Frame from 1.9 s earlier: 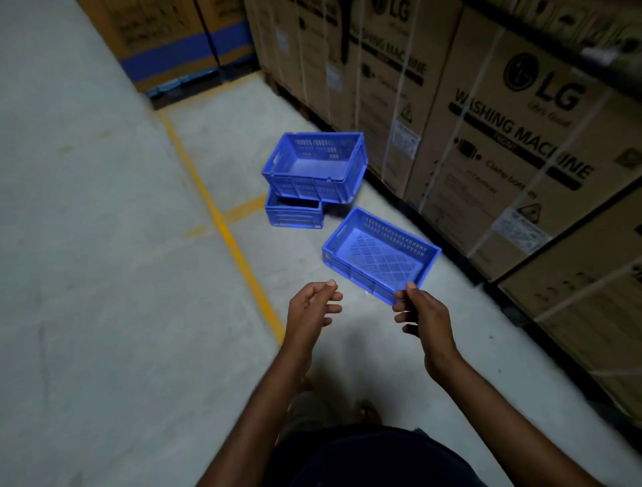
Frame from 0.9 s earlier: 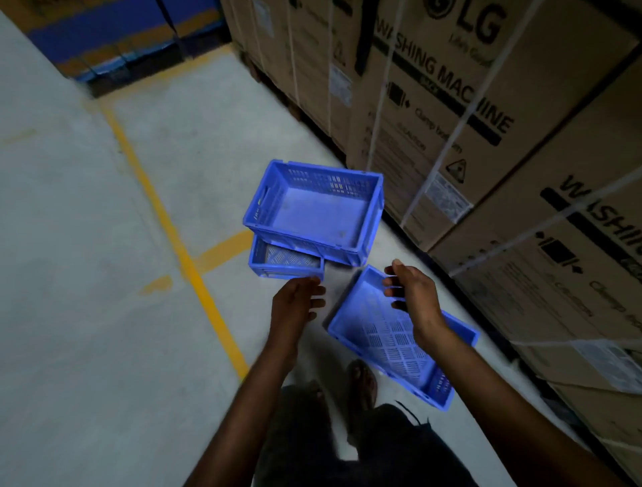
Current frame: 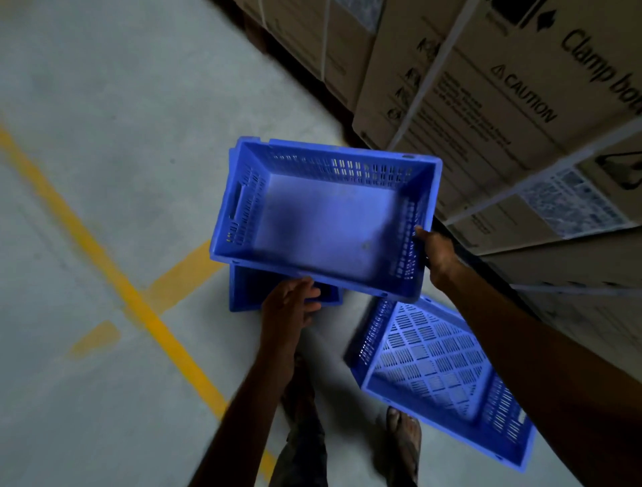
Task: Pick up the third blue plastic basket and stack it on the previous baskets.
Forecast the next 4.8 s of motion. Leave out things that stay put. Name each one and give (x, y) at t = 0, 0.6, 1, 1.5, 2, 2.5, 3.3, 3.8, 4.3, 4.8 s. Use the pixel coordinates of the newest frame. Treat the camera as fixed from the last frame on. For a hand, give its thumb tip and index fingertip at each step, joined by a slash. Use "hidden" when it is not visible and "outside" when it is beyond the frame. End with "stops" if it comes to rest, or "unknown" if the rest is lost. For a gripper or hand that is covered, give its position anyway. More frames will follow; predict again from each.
blue plastic basket with solid bottom: (326, 220) (348, 229) (454, 229) (542, 317) (493, 329) (330, 483) outside outside outside hidden
left hand: (307, 282)/(312, 283) (256, 272)/(266, 273) (185, 289)/(192, 289) (53, 299)/(163, 344) outside unknown
right hand: (415, 229)/(412, 235) (375, 214)/(389, 204) outside unknown

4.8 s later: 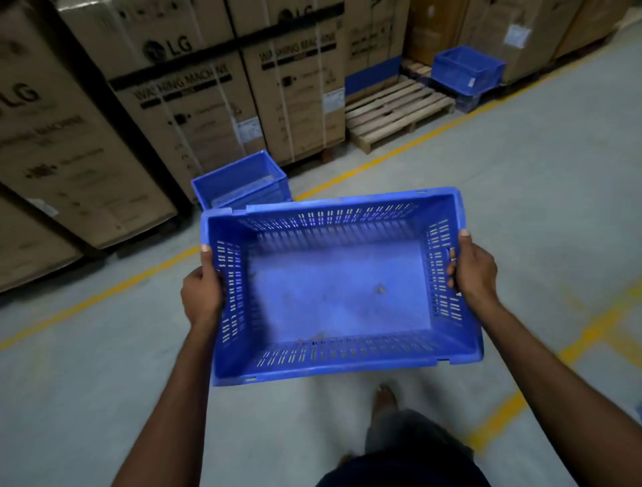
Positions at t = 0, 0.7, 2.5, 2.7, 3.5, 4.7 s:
blue plastic basket with solid bottom: (339, 286) (257, 199) (233, 169) (234, 167) (235, 163) (234, 169)
left hand: (200, 243)/(222, 281) (159, 175)/(169, 190) unknown
right hand: (461, 226)/(444, 257) (309, 132)/(310, 148) (259, 130)/(263, 136) (258, 134)/(263, 130) (248, 160)/(251, 156) (271, 145)/(269, 147)

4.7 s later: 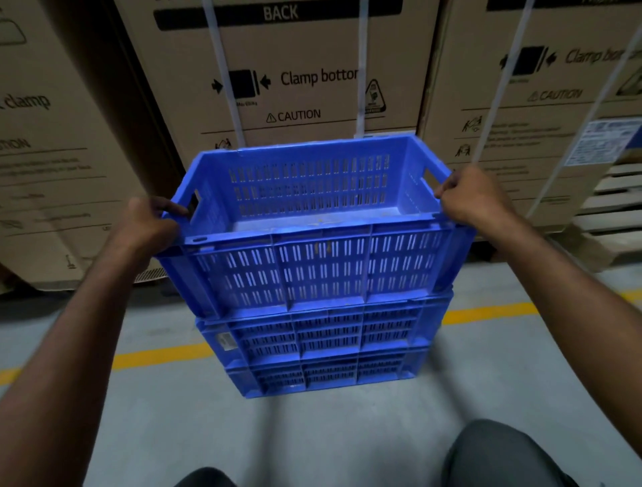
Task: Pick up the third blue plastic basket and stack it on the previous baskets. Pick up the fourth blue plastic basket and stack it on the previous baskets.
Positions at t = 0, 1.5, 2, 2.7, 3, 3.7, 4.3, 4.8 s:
left hand: (169, 234)/(189, 216) (265, 250)/(246, 228) (261, 246)/(243, 239) (238, 54)/(221, 80) unknown
right hand: (452, 194)/(441, 199) (376, 241)/(384, 225) (383, 239)/(386, 220) (561, 31)/(511, 17) unknown

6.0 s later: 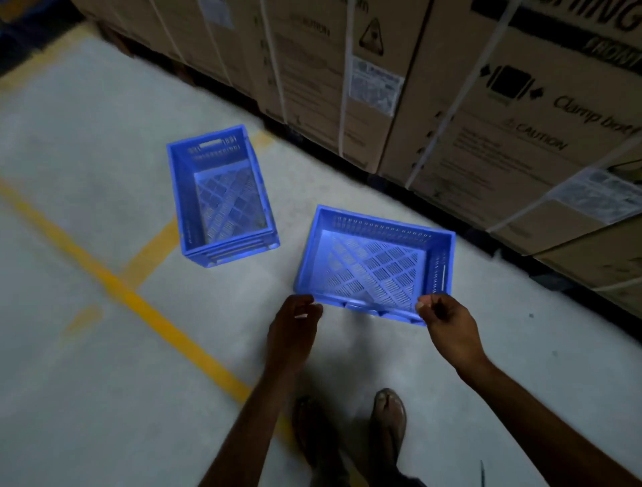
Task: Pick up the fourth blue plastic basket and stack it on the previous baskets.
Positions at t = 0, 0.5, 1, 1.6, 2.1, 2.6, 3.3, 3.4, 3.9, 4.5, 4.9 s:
blue plastic basket with lattice bottom: (375, 265) (376, 263) (375, 263) (355, 294) (333, 289) (282, 384) outside outside hidden hidden hidden
left hand: (319, 307)/(314, 302) (327, 260)/(312, 250) (321, 240)/(315, 242) (244, 251)/(254, 252) (51, 253)/(98, 285) unknown
right hand: (418, 305)/(418, 308) (428, 277)/(445, 269) (439, 271)/(447, 276) (476, 256)/(462, 277) (588, 178)/(555, 226) outside unknown

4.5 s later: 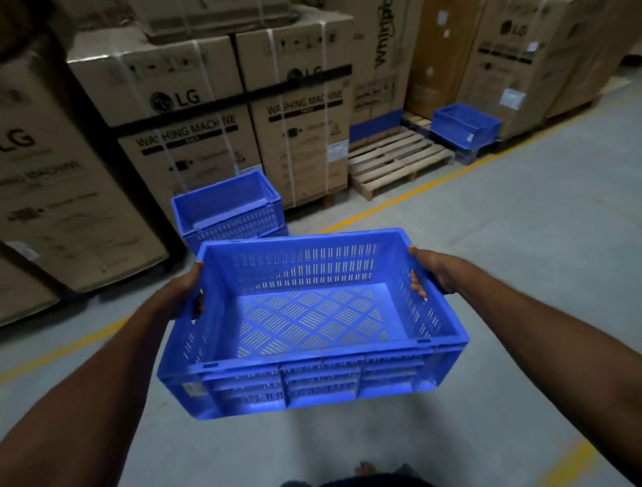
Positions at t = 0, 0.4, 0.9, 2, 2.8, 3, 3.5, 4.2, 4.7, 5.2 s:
blue plastic basket with lattice bottom: (311, 321) (271, 279) (232, 230) (225, 192) (225, 189) (224, 189) (220, 179) stops
left hand: (201, 261)/(202, 295) (162, 233)/(161, 261) (129, 193)/(133, 228) (157, 165)/(164, 188) (158, 164)/(164, 180) (157, 168)/(164, 183) (188, 181)/(186, 182) (195, 193)/(196, 191) (195, 197)/(194, 195) (200, 182)/(195, 180)
right hand: (405, 245)/(413, 273) (327, 198)/(337, 219) (273, 156)/(279, 174) (250, 141)/(257, 156) (252, 139)/(263, 157) (251, 141)/(262, 155) (236, 168)/(239, 168) (246, 178)/(246, 179) (246, 179)/(246, 176) (242, 170)/(240, 165)

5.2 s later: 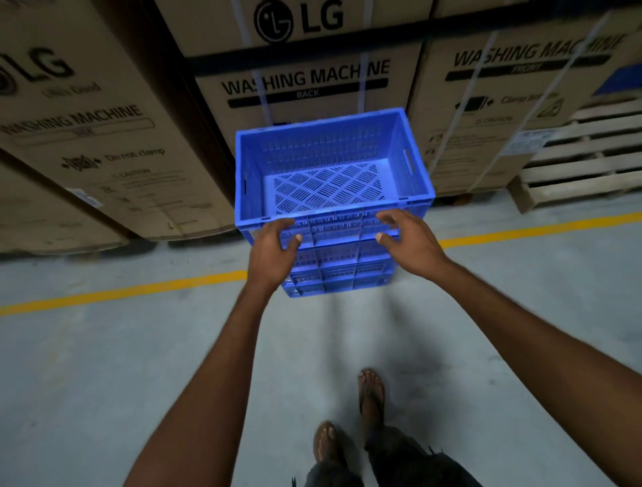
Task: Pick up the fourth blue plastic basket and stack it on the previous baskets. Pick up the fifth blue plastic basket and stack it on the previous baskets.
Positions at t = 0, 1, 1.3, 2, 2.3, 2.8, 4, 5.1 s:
left hand: (299, 239)/(292, 226) outside outside unknown
right hand: (380, 238)/(379, 220) outside outside unknown

